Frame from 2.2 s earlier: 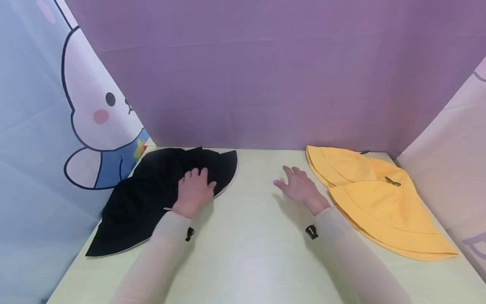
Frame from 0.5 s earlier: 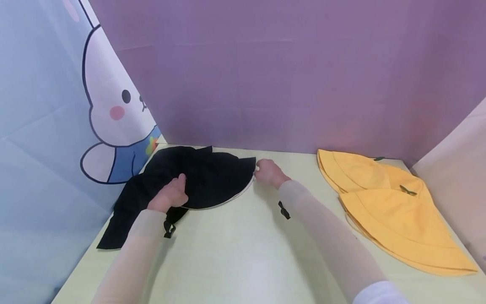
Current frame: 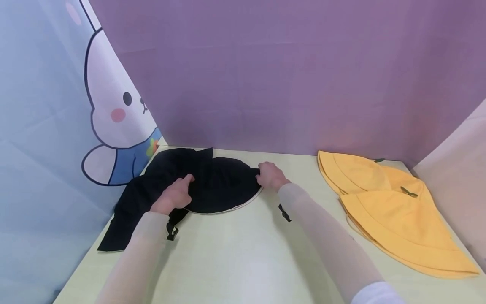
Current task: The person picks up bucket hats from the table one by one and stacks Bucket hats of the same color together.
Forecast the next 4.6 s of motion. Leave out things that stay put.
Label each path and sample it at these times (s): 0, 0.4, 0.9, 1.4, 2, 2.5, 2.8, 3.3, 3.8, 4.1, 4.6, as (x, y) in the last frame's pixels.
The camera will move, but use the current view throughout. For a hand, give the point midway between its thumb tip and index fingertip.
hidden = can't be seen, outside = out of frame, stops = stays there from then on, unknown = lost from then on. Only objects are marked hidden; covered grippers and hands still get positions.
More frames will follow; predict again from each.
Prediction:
black bucket hat: (223, 184) (230, 185) (249, 183) (269, 183) (283, 191) (285, 198) stops
black bucket hat: (135, 208) (135, 208) (135, 208) (135, 208) (135, 208) (135, 208) (135, 208) (135, 208) (135, 208) (135, 208) (155, 201)
left hand: (188, 188) (192, 185) (206, 181) (224, 177) (237, 184) (239, 194) (247, 197) (250, 202) (237, 196) (224, 185) (199, 171)
right hand: (257, 175) (266, 178) (284, 180) (304, 182) (322, 194) (325, 204) (314, 207) (305, 211) (311, 210) stops

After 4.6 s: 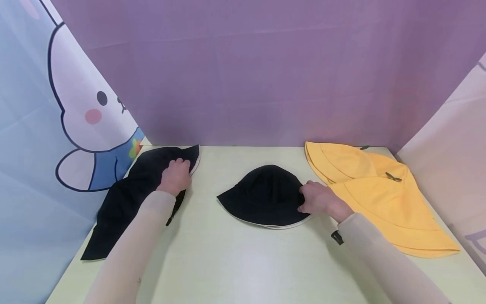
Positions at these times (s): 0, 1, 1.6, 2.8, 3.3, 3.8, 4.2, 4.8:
black bucket hat: (132, 209) (136, 210) (160, 211) (192, 208) stops
left hand: (186, 170) (181, 172) (201, 174) (239, 195) (199, 185) (156, 200) (148, 217) (145, 210)
right hand: (300, 205) (299, 205) (299, 204) (300, 205) (275, 194) (241, 189) (236, 197) (239, 196)

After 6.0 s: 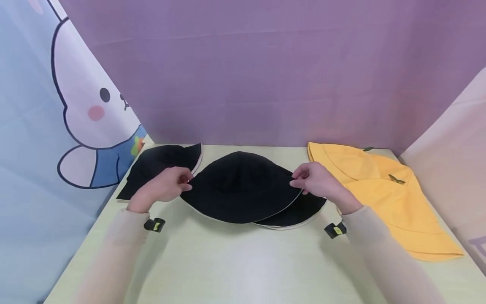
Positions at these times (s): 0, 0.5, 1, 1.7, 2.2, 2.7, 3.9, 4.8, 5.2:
black bucket hat: (241, 187) (265, 183) (276, 192) stops
black bucket hat: (158, 163) (158, 163) (158, 163) (158, 163) (158, 163) (158, 163) (162, 169) (166, 169) (178, 170)
left hand: (189, 185) (214, 179) (227, 189) (228, 195) (227, 195) (228, 193) (192, 170) (191, 174) (199, 182)
right hand: (291, 182) (318, 182) (323, 191) (319, 198) (304, 202) stops

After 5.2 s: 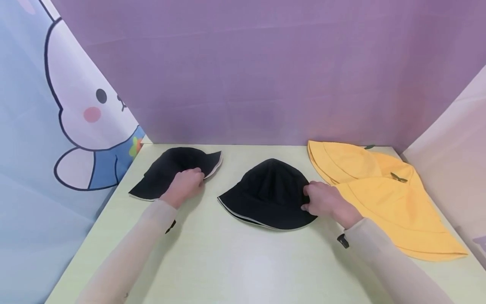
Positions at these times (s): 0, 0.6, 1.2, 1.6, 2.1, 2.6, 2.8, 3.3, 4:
black bucket hat: (175, 171) (186, 177) (187, 178) (188, 178) (188, 178) (188, 178) (188, 179) (185, 180) (198, 174)
left hand: (197, 183) (198, 200) (182, 187) (158, 177) (144, 183) (143, 185) (143, 184) (143, 181) (152, 170)
right hand: (304, 204) (304, 205) (288, 191) (257, 180) (231, 166) (229, 173) (226, 169) (225, 167) (244, 165)

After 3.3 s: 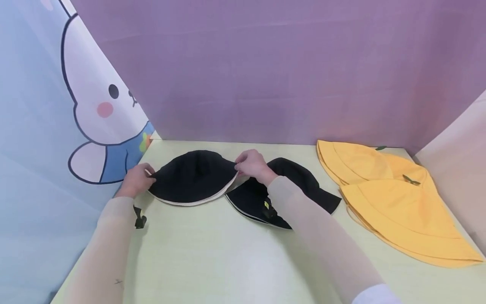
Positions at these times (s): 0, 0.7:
black bucket hat: (194, 177) (206, 171)
left hand: (152, 176) (162, 166)
right hand: (233, 165) (253, 163)

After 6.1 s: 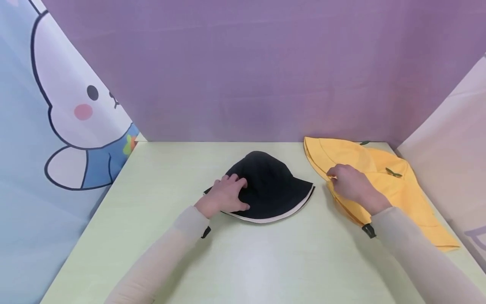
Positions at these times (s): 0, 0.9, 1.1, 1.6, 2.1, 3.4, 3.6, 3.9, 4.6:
black bucket hat: (262, 186) (213, 172) (197, 172) (175, 171) stops
yellow bucket hat with sprout: (395, 207) (394, 206) (394, 205) (393, 205) (388, 201) (342, 189) (329, 189) (308, 191) (283, 201)
left hand: (246, 198) (199, 185) (184, 185) (164, 183) stops
right hand: (329, 179) (333, 183) (332, 183) (334, 184) (339, 181) (296, 183) (281, 186) (257, 191) (231, 202)

